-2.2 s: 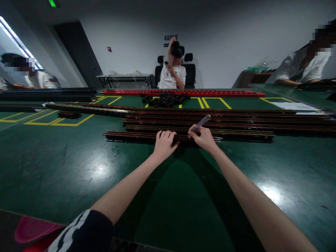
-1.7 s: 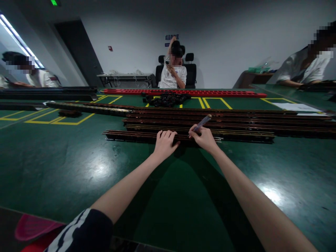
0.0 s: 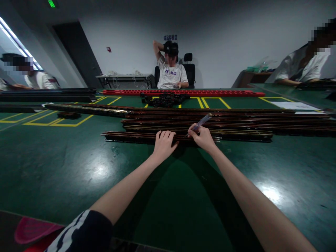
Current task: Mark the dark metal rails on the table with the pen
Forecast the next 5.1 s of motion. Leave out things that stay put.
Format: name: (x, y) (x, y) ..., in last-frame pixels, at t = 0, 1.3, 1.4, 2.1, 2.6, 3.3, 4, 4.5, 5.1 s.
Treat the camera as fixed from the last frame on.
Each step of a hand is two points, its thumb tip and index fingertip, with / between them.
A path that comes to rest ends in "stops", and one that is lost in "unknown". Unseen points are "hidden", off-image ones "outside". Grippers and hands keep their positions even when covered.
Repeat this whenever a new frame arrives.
left hand: (177, 141)/(176, 135) (173, 141)/(176, 134) (172, 140)/(176, 134) (169, 141)/(175, 134) (168, 142)/(175, 134) (168, 142)/(175, 135) (176, 141)/(176, 133) stops

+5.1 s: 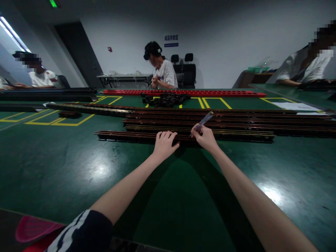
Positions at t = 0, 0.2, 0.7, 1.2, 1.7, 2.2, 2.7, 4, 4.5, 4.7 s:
left hand: (178, 142)/(177, 134) (178, 142)/(177, 134) (179, 141)/(176, 134) (180, 141)/(176, 135) (178, 141)/(174, 135) (177, 141)/(175, 134) (177, 141)/(175, 135) (170, 141)/(175, 134) stops

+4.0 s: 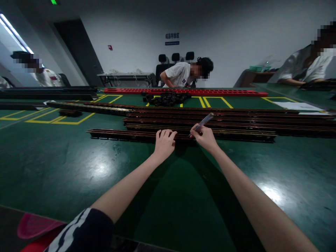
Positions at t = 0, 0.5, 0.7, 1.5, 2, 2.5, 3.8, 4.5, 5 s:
gray marking pen: (202, 123) (203, 123) (203, 124) (206, 122) (206, 123) (206, 123) (206, 123) (210, 122) (211, 122)
right hand: (191, 131)/(191, 134) (191, 131)/(191, 134) (191, 131)/(192, 134) (194, 129)/(195, 132) (193, 131)/(194, 134) (193, 130)/(194, 133) (194, 129)/(194, 133) (197, 128)/(197, 131) (198, 128)/(198, 131)

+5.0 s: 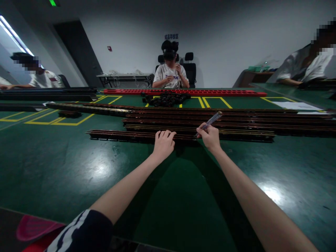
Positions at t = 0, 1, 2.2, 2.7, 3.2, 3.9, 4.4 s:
gray marking pen: (209, 122) (214, 122) (194, 150) stops
bunch of dark metal rails: (153, 137) (153, 137) (155, 139) (159, 140) (168, 140) (179, 142) (188, 142)
right hand: (197, 128)/(197, 132) (203, 127)/(203, 132) (187, 144)/(187, 142) (189, 144)/(191, 139) (190, 144)/(190, 142) stops

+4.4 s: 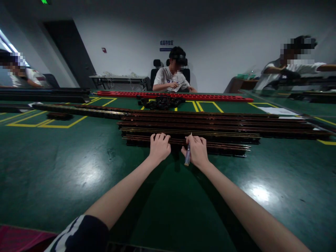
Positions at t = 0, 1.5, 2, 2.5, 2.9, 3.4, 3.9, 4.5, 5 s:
gray marking pen: (188, 152) (188, 151) (192, 151) (203, 142) (194, 127) (183, 124) (183, 126) (181, 128) (181, 128)
bunch of dark metal rails: (183, 144) (203, 148) (209, 147) stops
left hand: (167, 143)/(170, 138) (167, 142)/(169, 138) (162, 138)/(166, 136) (160, 135)/(161, 145) (160, 135)/(162, 143) stops
right hand: (185, 147)/(186, 145) (188, 146)/(187, 144) (195, 148)/(191, 143) (194, 135)/(193, 132) (179, 122)/(178, 128) (173, 126)/(174, 130) (174, 129)/(174, 131) (172, 129)/(173, 132) (172, 130)/(172, 134)

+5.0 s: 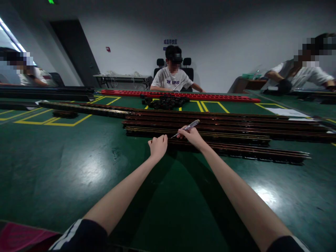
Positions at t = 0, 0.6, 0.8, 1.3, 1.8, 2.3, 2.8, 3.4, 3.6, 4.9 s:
gray marking pen: (187, 128) (188, 127) (187, 128) (188, 128) (191, 127) (195, 128) (196, 128) stops
left hand: (165, 135)/(168, 142) (165, 136)/(168, 144) (165, 135)/(168, 143) (165, 135)/(168, 144) (167, 136)/(168, 144) (164, 136)/(166, 144) (166, 135)/(167, 137) (174, 144)/(177, 138) stops
right hand: (178, 130)/(178, 134) (179, 128)/(180, 132) (178, 129)/(178, 133) (179, 129)/(179, 133) (182, 129)/(183, 132) (185, 130)/(186, 133) (187, 130)/(188, 132) (188, 129)/(189, 132) (188, 129)/(189, 132) (190, 130)/(191, 133)

